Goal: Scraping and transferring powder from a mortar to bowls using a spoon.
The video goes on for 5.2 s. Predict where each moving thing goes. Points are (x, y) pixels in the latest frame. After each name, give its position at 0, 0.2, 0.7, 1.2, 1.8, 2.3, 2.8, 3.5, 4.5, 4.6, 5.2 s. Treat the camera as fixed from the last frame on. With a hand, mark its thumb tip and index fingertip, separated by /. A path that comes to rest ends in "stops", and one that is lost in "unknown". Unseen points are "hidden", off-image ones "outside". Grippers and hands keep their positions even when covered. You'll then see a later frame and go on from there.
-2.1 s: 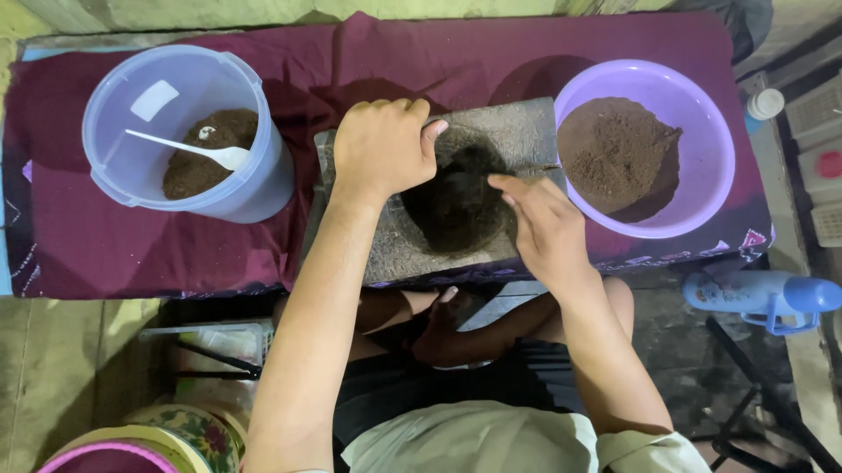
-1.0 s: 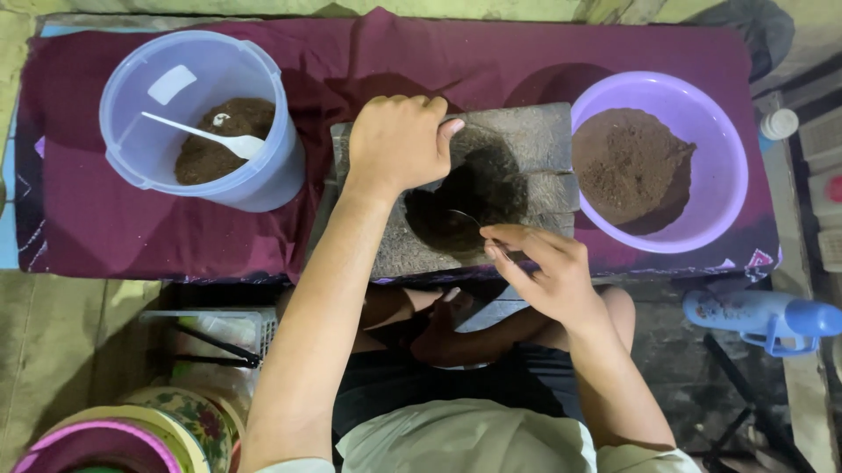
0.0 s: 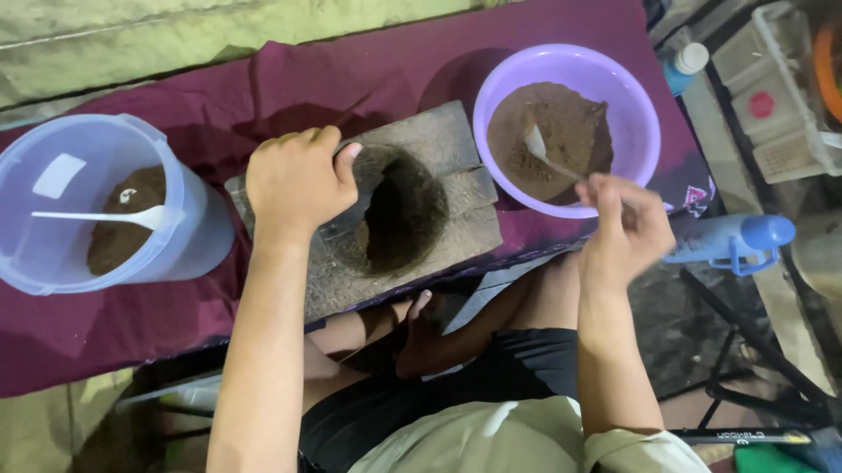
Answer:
metal spoon: (562, 168) (577, 166) (380, 251) (389, 258) (382, 238) (376, 222) (381, 257) (566, 182) (387, 242) (395, 255) (368, 219)
left hand: (354, 145)/(326, 156) (352, 145)/(325, 155) (341, 145)/(318, 149) (343, 142)/(323, 147) (337, 141)/(321, 144) (335, 143)/(320, 145) (335, 143)/(318, 149) (356, 152)/(326, 161) (340, 148)/(317, 157) stops
right hand: (606, 181)/(606, 194) (618, 178)/(619, 192) (396, 271)/(389, 272) (426, 265)/(412, 267) (401, 206)/(366, 210) (415, 236)/(391, 233) (404, 266)/(406, 264) (601, 201)/(611, 208) (420, 247)/(401, 262) (437, 249)/(426, 264) (397, 227)/(372, 241)

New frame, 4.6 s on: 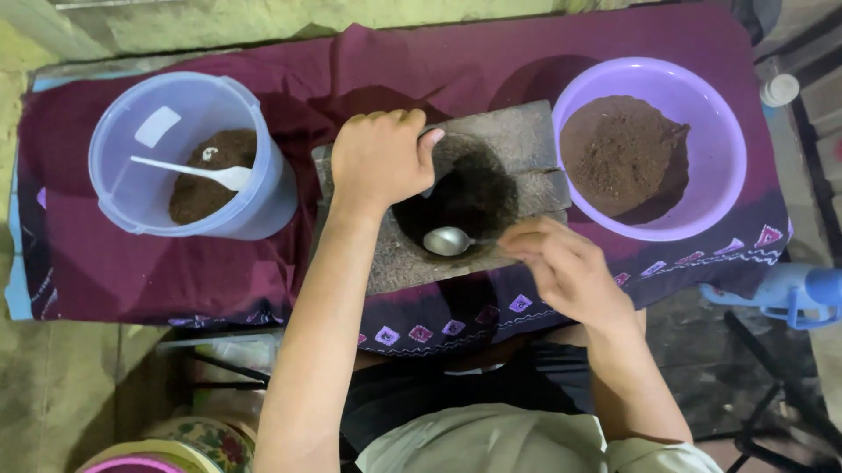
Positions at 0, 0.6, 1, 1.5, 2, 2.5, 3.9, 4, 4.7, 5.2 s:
metal spoon: (479, 242) (460, 203) (469, 195) (445, 229) (440, 248) (581, 248) (458, 235) (456, 226) (463, 190) (463, 212)
right hand: (522, 243)/(508, 256) (487, 215)/(459, 224) (494, 221)/(475, 222) (461, 247)/(445, 252) (456, 265)/(455, 256) (640, 297)/(638, 288) (480, 243)/(461, 250) (485, 230)/(463, 233) (491, 211)/(460, 210) (504, 218)/(470, 222)

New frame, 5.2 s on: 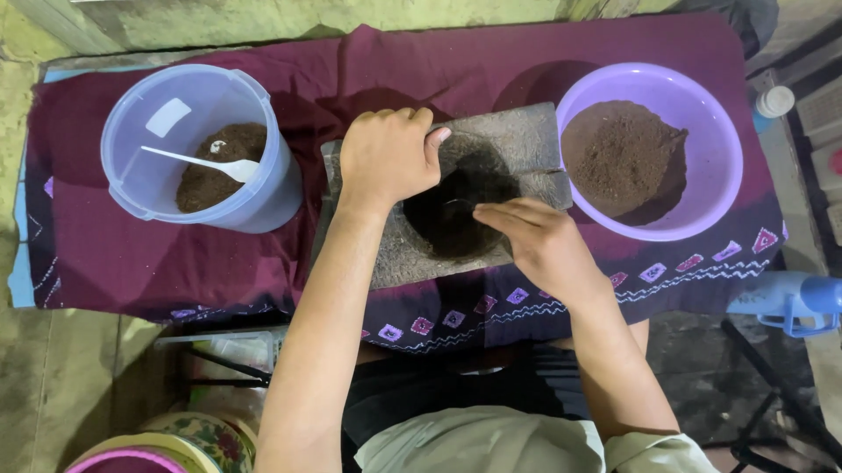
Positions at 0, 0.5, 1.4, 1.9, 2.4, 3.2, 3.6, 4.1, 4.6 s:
metal spoon: (468, 205) (467, 217) (487, 225) (661, 203) (540, 231) (456, 177) (467, 207) (476, 213) (459, 217)
right hand: (508, 211)/(475, 215) (492, 236)/(468, 234) (537, 222)/(532, 212) (727, 220)/(722, 213) (567, 257)/(565, 250) (484, 210)/(465, 181) (503, 214)/(487, 205) (518, 214)/(505, 204) (495, 217)/(482, 210)

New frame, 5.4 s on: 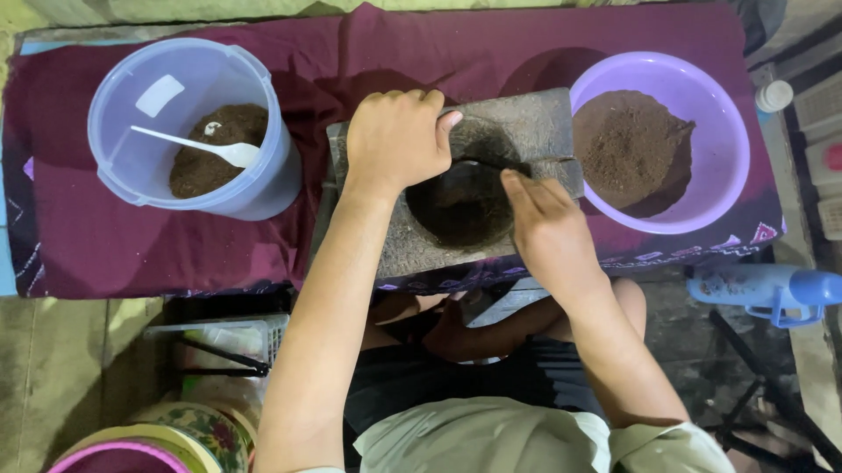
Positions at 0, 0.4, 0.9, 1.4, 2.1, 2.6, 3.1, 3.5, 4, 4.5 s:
metal spoon: (489, 164) (477, 170) (475, 206) (471, 233) (684, 169) (544, 196) (467, 206) (464, 225) (477, 197) (469, 231)
left hand: (450, 117)/(430, 115) (449, 116)/(430, 114) (451, 116)/(429, 112) (451, 116)/(426, 114) (449, 122)/(429, 127) (444, 125)/(415, 127) (445, 119)/(424, 119) stops
right hand: (515, 190)/(500, 172) (508, 183)/(506, 196) (502, 229)/(508, 232) (506, 239)/(501, 250) (712, 194)/(709, 180) (602, 235)/(570, 215) (488, 228)/(504, 234) (496, 242)/(490, 243) (503, 204)/(501, 206) (501, 244)/(498, 250)

